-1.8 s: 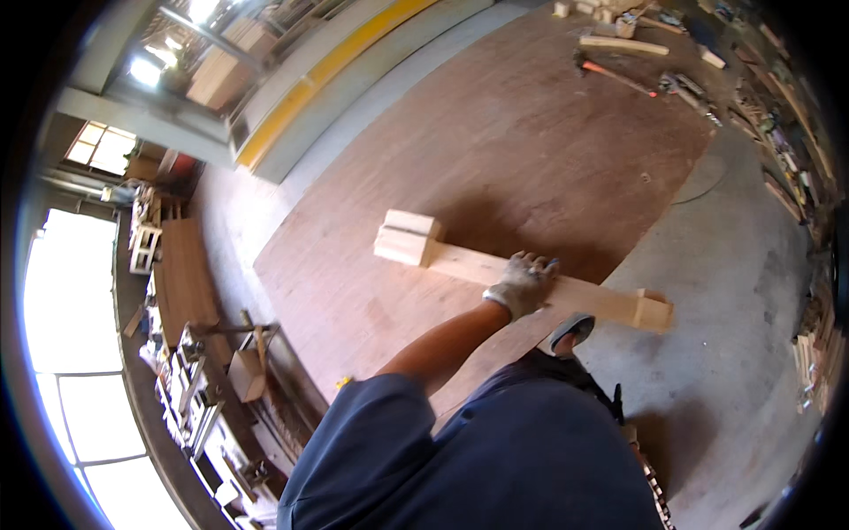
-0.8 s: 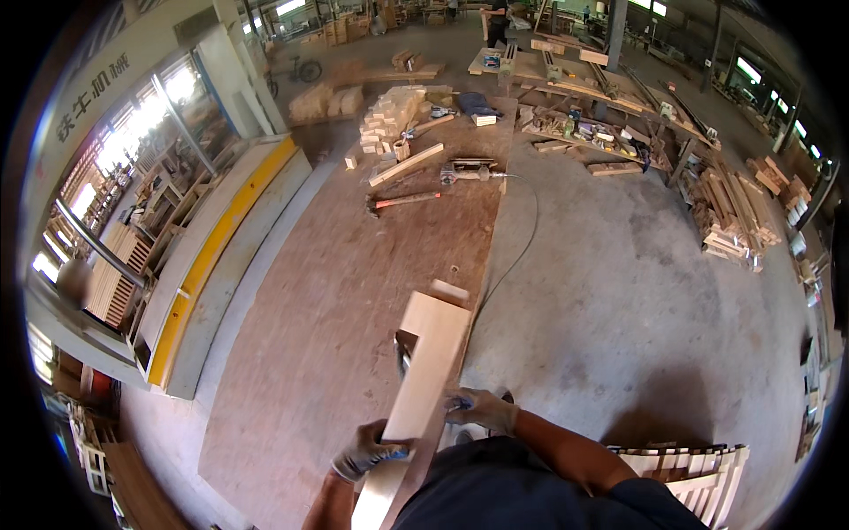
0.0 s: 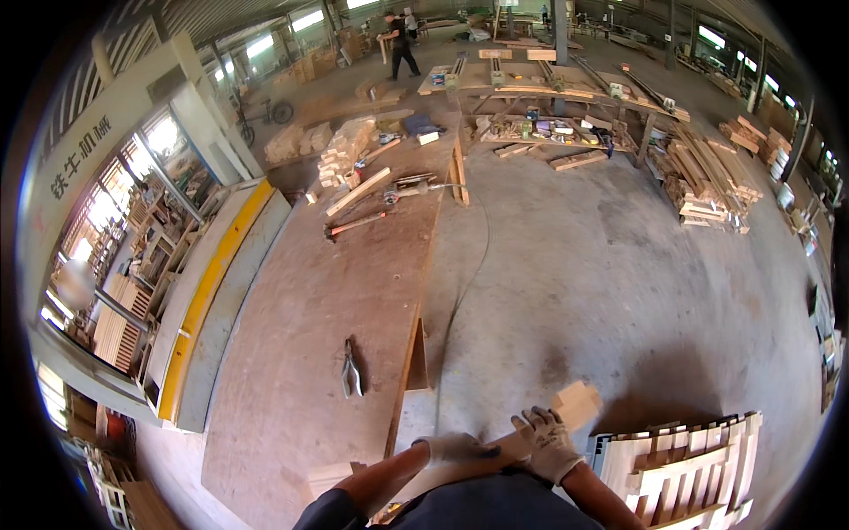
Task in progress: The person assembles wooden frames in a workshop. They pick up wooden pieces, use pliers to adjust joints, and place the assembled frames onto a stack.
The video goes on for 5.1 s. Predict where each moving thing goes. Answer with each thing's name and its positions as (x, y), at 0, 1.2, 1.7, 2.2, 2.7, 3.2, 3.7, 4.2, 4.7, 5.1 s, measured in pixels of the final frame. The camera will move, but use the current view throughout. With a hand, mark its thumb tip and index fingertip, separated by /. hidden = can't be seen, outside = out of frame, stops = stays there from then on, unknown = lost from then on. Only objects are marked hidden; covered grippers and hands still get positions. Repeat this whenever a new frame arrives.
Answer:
wooden beam with block ends: (480, 460) (582, 442) (581, 457) (598, 499) (595, 504) (652, 514) (661, 505) stops
left hand: (494, 452)/(479, 454) (570, 435)/(562, 413) (577, 445)/(564, 426) (587, 481)/(598, 469) (589, 486)/(601, 483) (643, 495)/(659, 485) (655, 491)/(666, 488) (633, 495)/(651, 489) (650, 482)/(668, 478) (655, 478)/(666, 477)
right hand: (516, 455)/(521, 422) (577, 483)/(588, 475) (571, 507)/(580, 500) outside outside outside outside outside outside outside

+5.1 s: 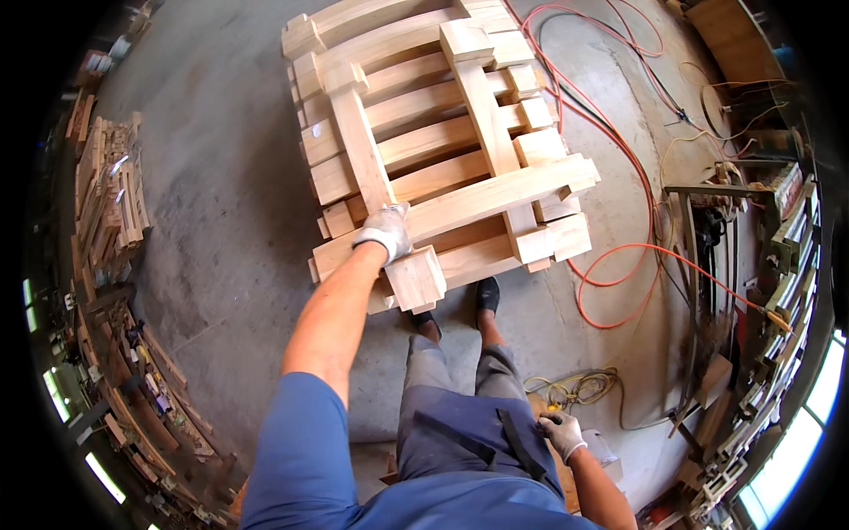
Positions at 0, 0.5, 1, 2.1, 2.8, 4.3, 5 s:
wooden beam with block ends: (458, 209) (450, 208) (445, 217) (455, 227) (461, 230) (439, 225) (439, 225)
left hand: (407, 248)/(403, 210) (414, 237)/(409, 201) (421, 232)/(421, 205) (431, 238)/(436, 214) (427, 244)/(433, 218) (427, 320)/(410, 309) (393, 389)/(388, 387)
right hand: (541, 421)/(540, 418) (541, 415)/(540, 414) (545, 414)/(544, 413) (536, 416)/(537, 414) (536, 414)/(535, 412) (544, 379)/(544, 379) (489, 338)/(492, 336)

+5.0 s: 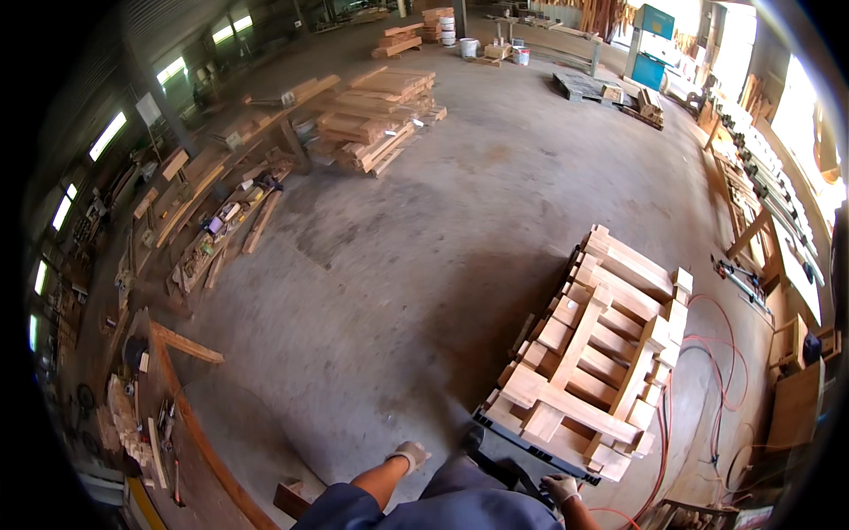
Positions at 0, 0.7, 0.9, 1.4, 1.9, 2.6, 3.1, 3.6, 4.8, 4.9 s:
left hand: (429, 458)/(422, 454) (430, 492)/(431, 489) (420, 492)/(421, 490) (381, 478)/(383, 476) (341, 476)/(345, 474) (347, 445)/(349, 445) (343, 366)/(344, 367) (340, 357)/(342, 362) (340, 317)/(342, 322) (338, 313)/(340, 317)
right hand: (544, 476)/(542, 478) (546, 516)/(548, 519) (541, 519)/(545, 520) (499, 475)/(501, 477) (440, 440)/(448, 439) (453, 384)/(457, 385) (454, 339)/(455, 346) (445, 333)/(453, 338) (431, 275)/(437, 279) (427, 268)/(433, 273)

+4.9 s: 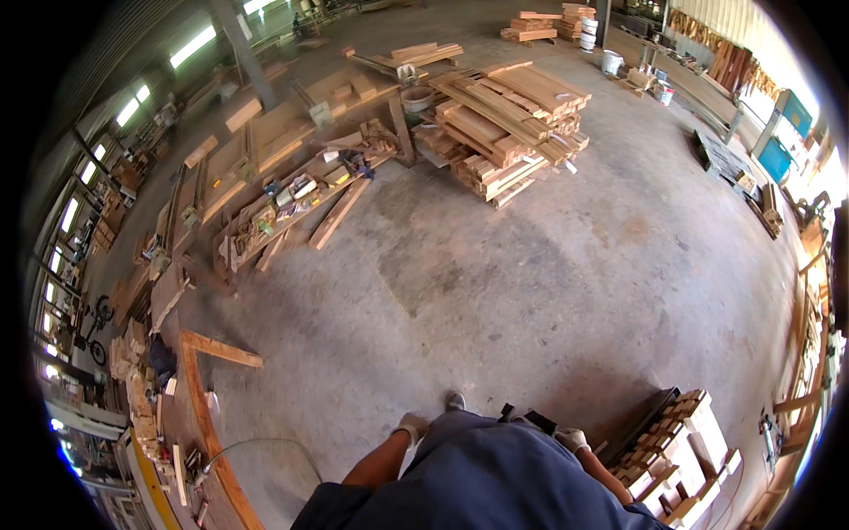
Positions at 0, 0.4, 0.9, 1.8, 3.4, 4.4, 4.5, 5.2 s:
left hand: (430, 425)/(430, 425) (444, 422)/(444, 425) (429, 437)/(426, 436) (443, 377)/(444, 380) (603, 292)/(602, 294) (676, 292)/(670, 292) (683, 291)/(676, 291) (739, 276)/(735, 275)
right hand: (554, 433)/(556, 435) (566, 435)/(570, 436) (547, 439)/(548, 436) (517, 478)/(517, 482) (637, 415)/(628, 421) (734, 364)/(731, 366) (734, 366)/(731, 368) (763, 349)/(759, 353)

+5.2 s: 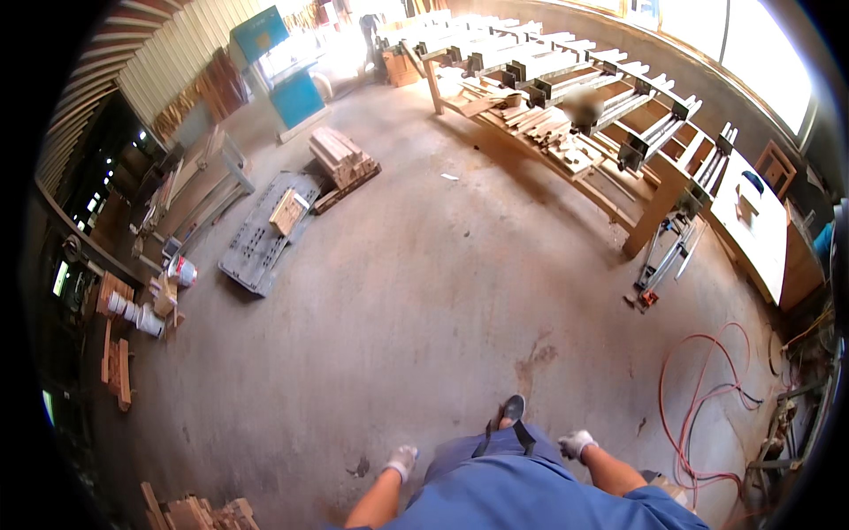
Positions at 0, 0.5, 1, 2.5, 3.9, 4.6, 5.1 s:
wooden beam with block ends: (570, 82) (570, 82) (570, 82) (570, 82) (560, 85) (550, 76) (549, 77)
left hand: (416, 455)/(413, 452) (424, 404)/(422, 409) (422, 229)/(421, 232) (447, 117)/(447, 119) (494, 68)/(491, 60) stops
right hand: (557, 442)/(558, 449) (545, 302)/(547, 309) (538, 284)/(545, 294) (519, 78)/(539, 71) (518, 84)/(538, 73) (509, 64)/(529, 57) (507, 71)/(527, 61)

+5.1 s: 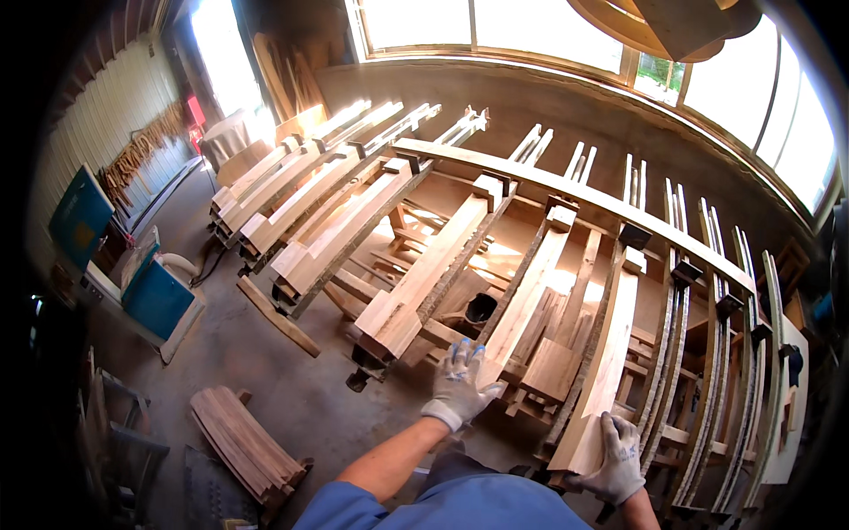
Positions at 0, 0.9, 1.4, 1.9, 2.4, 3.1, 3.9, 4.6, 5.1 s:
wooden beam with block ends: (610, 355) (613, 354) (612, 355) (614, 356) (619, 363) (615, 360) (602, 355) (608, 360) (643, 388)
wooden beam with block ends: (525, 297) (525, 297) (525, 297) (525, 298) (527, 310) (503, 306) (500, 307) (505, 300) (494, 308)
left hand: (499, 385)/(479, 347) (496, 385)/(478, 346) (497, 386)/(478, 346) (491, 392)/(478, 345) (497, 394)/(482, 343) (455, 378)/(453, 326) (448, 388)/(448, 340) (446, 387)/(443, 340) (498, 338)/(476, 297)
right hand: (573, 479)/(611, 416) (571, 479)/(607, 417) (571, 480)/(607, 418) (571, 478)/(607, 417) (568, 478)/(608, 418) (570, 478)/(607, 414) (573, 484)/(610, 417) (592, 348)/(599, 358) (628, 397)/(635, 390)

